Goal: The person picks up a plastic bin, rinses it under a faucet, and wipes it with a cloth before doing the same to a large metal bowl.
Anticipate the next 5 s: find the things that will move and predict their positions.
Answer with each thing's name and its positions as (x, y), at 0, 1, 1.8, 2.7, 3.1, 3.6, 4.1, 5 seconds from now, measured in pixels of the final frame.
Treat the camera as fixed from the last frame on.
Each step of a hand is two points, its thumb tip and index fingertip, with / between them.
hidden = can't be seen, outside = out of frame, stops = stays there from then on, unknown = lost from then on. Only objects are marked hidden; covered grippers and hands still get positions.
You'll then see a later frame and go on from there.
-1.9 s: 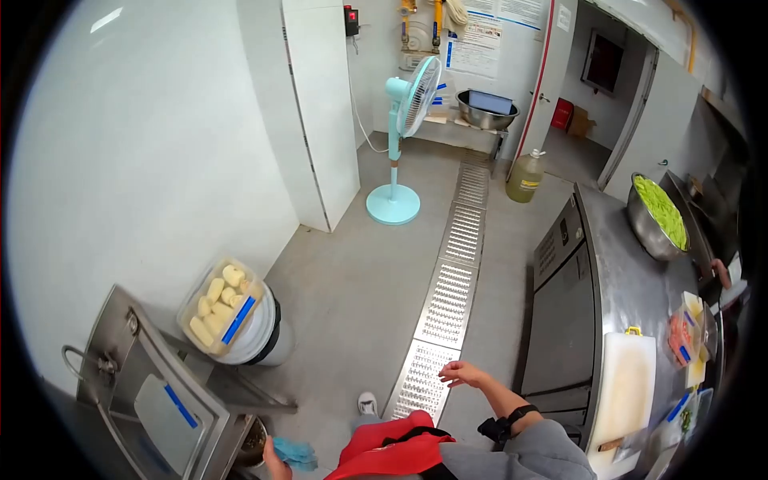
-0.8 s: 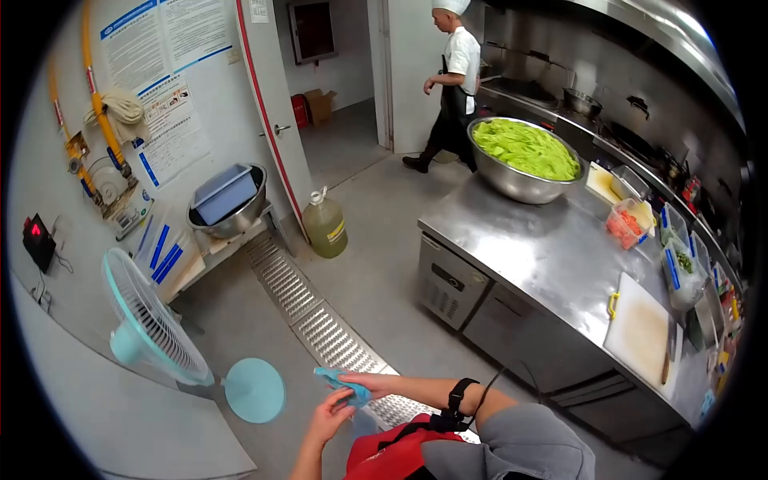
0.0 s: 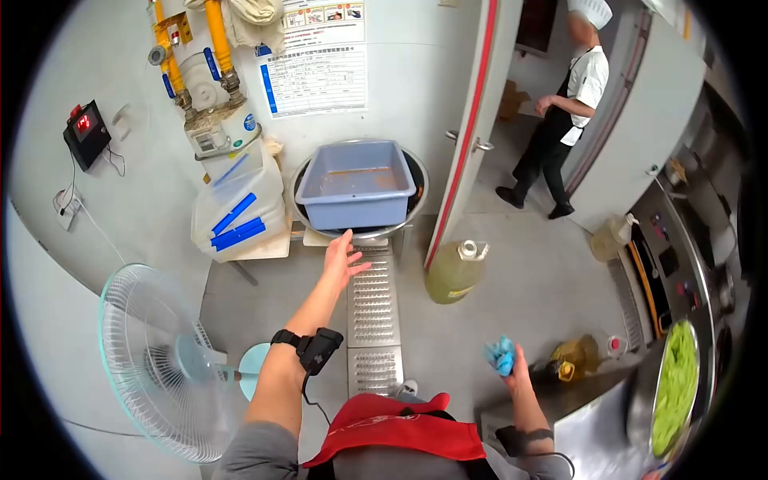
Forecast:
blue plastic bin: (355, 182) (360, 181) (391, 354) outside hidden hidden hidden hidden
turquoise cloth: (500, 355) (415, 210) (452, 326) outside hidden hidden hidden hidden
left hand: (350, 232)/(346, 236) (351, 192)/(331, 199) (459, 404)/(440, 414) unknown
right hand: (516, 343)/(501, 341) (404, 176)/(399, 179) (444, 318)/(436, 319) outside unknown

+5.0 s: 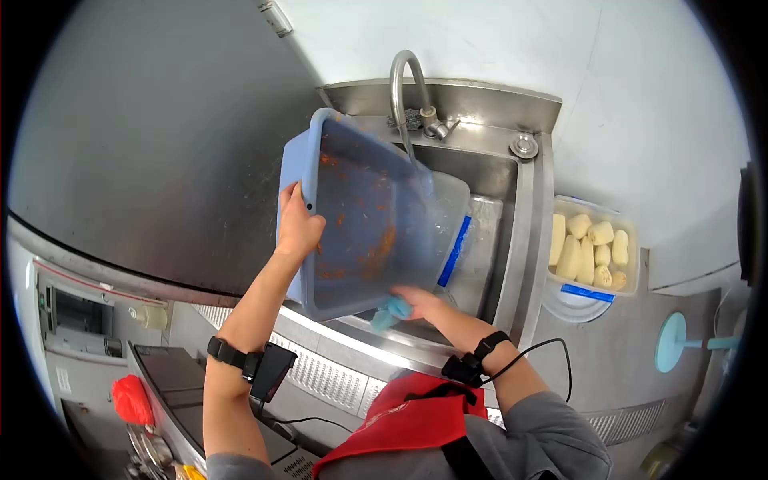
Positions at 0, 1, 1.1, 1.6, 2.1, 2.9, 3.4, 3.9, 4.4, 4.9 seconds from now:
blue plastic bin: (358, 218) (337, 221) (335, 220) (335, 209) (330, 210) (396, 247) (414, 226) (346, 209) (334, 243) (348, 225)
turquoise cloth: (390, 313) (460, 318) stops
left hand: (313, 219)/(300, 182) (292, 208)/(287, 199) (290, 202)/(287, 195) (275, 190)/(276, 181) (262, 171)/(264, 165) (322, 194)/(332, 206) (323, 190)/(337, 205) (262, 179)/(265, 191) (249, 210)/(249, 208) (280, 146)/(280, 147)
right hand: (388, 289)/(384, 295) (434, 296)/(448, 283) (424, 286)/(435, 279) (408, 272)/(410, 271) (437, 286)/(441, 280) (521, 317)/(528, 298) (530, 314)/(538, 291) (465, 281)/(471, 265) (451, 306)/(454, 296) (458, 312)/(457, 302)

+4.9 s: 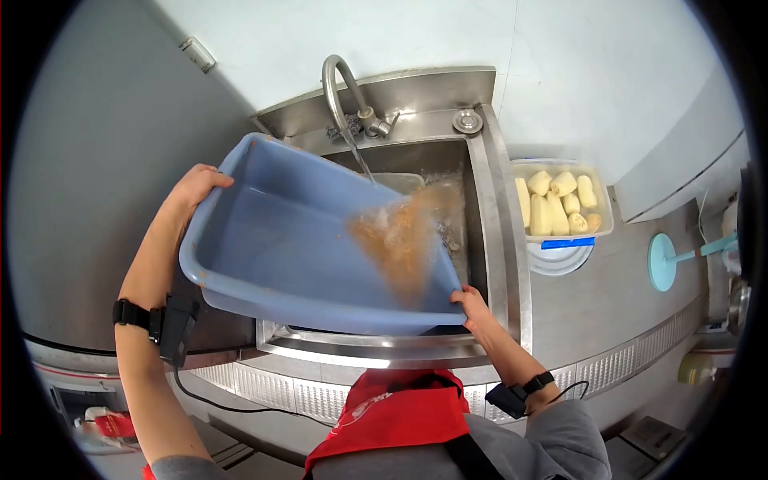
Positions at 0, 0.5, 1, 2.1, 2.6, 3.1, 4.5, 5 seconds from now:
blue plastic bin: (318, 244) (347, 228) (311, 213) (311, 223) (317, 215) (313, 213) (300, 203) (304, 200)
turquoise cloth: (452, 304) (452, 304) (452, 304) (452, 304) (452, 304) (439, 303) (286, 211) (360, 233)
left hand: (230, 180)/(230, 182) (281, 99)/(284, 94) (266, 24)/(282, 49) (254, 224)/(245, 208) (258, 224)/(251, 210) (271, 222)/(257, 206) (267, 239)/(255, 209) (267, 236)/(256, 209)
right hand: (451, 299)/(447, 289) (462, 299)/(454, 284) (413, 304)/(404, 296) (396, 281)/(399, 279) (398, 267)/(397, 264) (448, 321)/(446, 314) (267, 234)/(266, 217) (358, 239)/(360, 226)

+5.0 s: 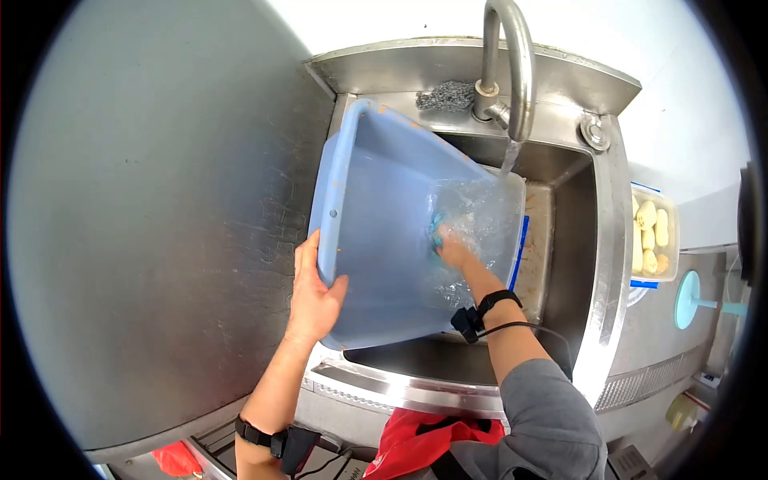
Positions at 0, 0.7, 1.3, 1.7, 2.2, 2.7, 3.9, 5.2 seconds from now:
blue plastic bin: (408, 226) (377, 254) (384, 250) (393, 240) (407, 243) (412, 243) (424, 246) (389, 261)
turquoise cloth: (437, 235) (345, 279) (385, 132) (468, 198) (388, 151) hidden (360, 142) (387, 295)
left hand: (341, 279)/(323, 230) (343, 328)/(325, 263) (334, 333)/(315, 260) (334, 331)/(317, 261) (333, 331)/(317, 262) (333, 337)/(315, 269) (338, 330)/(323, 260) (312, 276)/(321, 244)
right hand: (436, 244)/(439, 227) (337, 335)/(328, 319) (391, 119)/(394, 111) (468, 211)/(479, 196) (393, 160)/(397, 141) (336, 166)/(332, 155) (359, 141)/(354, 129) (377, 319)/(377, 300)

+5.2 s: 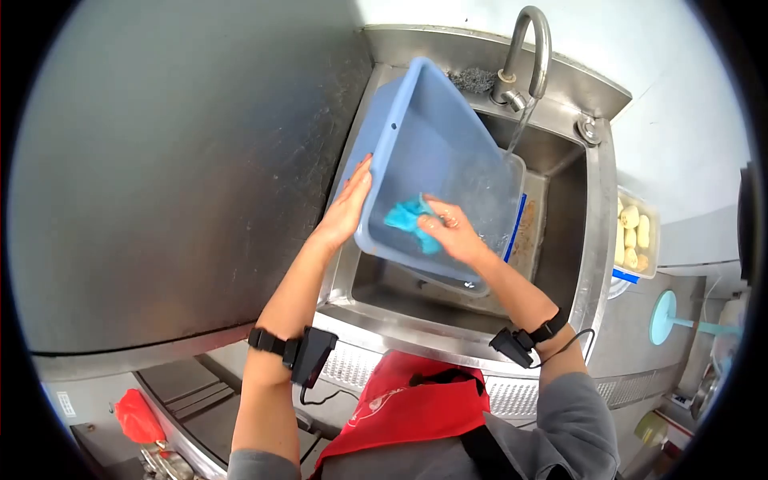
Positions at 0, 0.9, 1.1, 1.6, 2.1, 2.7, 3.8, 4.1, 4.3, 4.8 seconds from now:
blue plastic bin: (432, 174) (449, 176) (455, 175) (455, 177) (455, 186) (462, 184) (412, 188) (393, 171) (380, 158) (377, 170)
turquoise cloth: (413, 222) (479, 244) (445, 225) (398, 116) (359, 220) (458, 255) (472, 257) (455, 232) (450, 227) (478, 248)
left hand: (369, 172)/(370, 159) (367, 176)/(372, 165) (385, 187)/(374, 163) (383, 185)/(368, 163) (385, 194)/(370, 170) (389, 188)/(387, 170) (410, 210)/(411, 205) (405, 222)/(388, 226) (412, 216)/(397, 219) (325, 132)/(307, 118)
right hand: (415, 225)/(412, 214) (475, 236)/(484, 218) (443, 214)/(439, 212) (376, 119)/(385, 98) (367, 241)/(353, 224) (450, 247)/(451, 237) (470, 247)/(477, 230) (456, 239)/(460, 219) (449, 225)/(456, 201) (474, 234)/(463, 222)

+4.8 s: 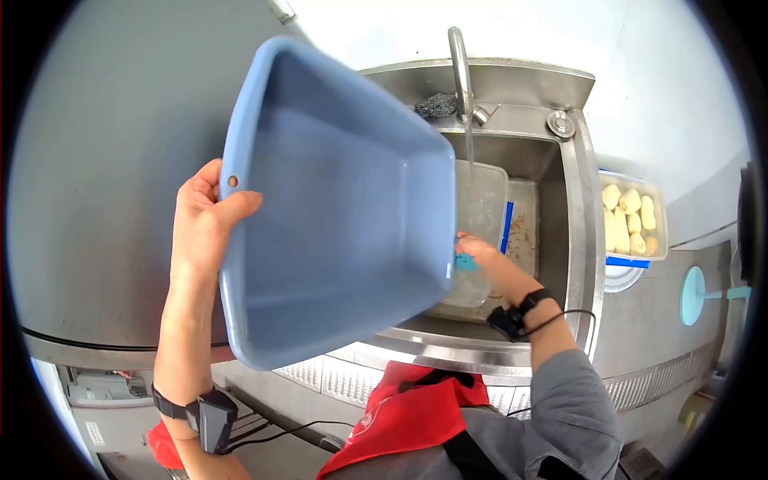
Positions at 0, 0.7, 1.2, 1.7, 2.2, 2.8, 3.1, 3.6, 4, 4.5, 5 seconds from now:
blue plastic bin: (338, 206) (415, 244) (396, 238) (389, 240) (397, 243) (395, 245) (396, 247) (402, 246) (402, 248) (405, 256) (384, 266)
turquoise cloth: (463, 260) (550, 268) (335, 164) (438, 190) (474, 215) (328, 186) (398, 239) (404, 192) (384, 169) (508, 222) (521, 323)
left hand: (254, 198)/(242, 194) (319, 237)/(317, 216) (313, 233)/(305, 213) (316, 234)/(313, 213) (316, 233)/(312, 212) (310, 240)/(304, 218) (309, 244)/(306, 223) (310, 239)/(302, 215) (312, 241)/(311, 219) (310, 243)/(313, 224) (300, 247)/(302, 230)
right hand: (456, 248)/(447, 238) (546, 251)/(546, 241) (342, 190)/(335, 153) (445, 200)/(446, 172) (472, 223)/(482, 214) (326, 203)/(335, 180) (410, 244)/(397, 233) (402, 203)/(407, 184) (396, 184)/(391, 156) (514, 232)/(520, 226) (529, 331)/(540, 322)

